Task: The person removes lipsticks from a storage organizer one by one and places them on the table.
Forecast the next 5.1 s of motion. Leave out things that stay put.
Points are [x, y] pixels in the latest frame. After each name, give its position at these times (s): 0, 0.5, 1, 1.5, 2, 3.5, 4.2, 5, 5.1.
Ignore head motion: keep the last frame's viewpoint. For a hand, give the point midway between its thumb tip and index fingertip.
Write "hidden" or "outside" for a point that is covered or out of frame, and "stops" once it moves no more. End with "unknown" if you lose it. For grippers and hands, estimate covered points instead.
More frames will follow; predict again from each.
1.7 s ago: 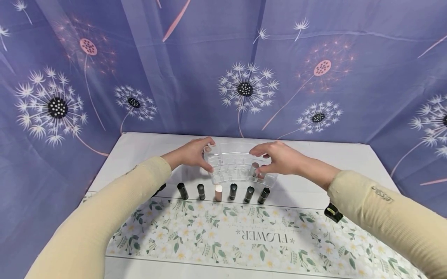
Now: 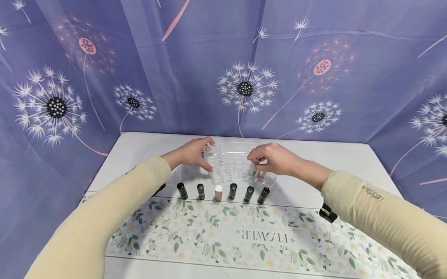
silver lipstick tube: [254, 169] [254, 163] [258, 161] [268, 165] [275, 170] [281, 192] [279, 195] stops
right hand: [254, 164] [256, 158] [261, 156] [272, 159] [280, 165] [284, 188] stops

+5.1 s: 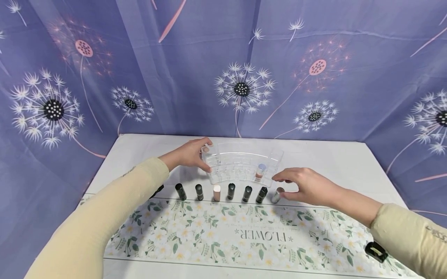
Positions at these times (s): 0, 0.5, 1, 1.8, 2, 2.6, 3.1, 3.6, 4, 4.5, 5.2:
pink lipstick with shiny silver cap: [261, 171] [261, 171] [261, 171] [261, 171] [261, 171] [260, 171] [260, 171] [262, 168] [266, 169] [277, 171] [291, 177]
right hand: [278, 187] [273, 174] [266, 166] [261, 169] [262, 171] [265, 170] [264, 168] [266, 166] [270, 164] [280, 165] [295, 171]

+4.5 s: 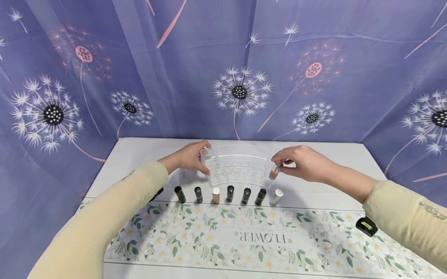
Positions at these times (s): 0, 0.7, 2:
pink lipstick with shiny silver cap: [275, 172] [289, 178] [293, 197]
right hand: [278, 166] [293, 173] [297, 193]

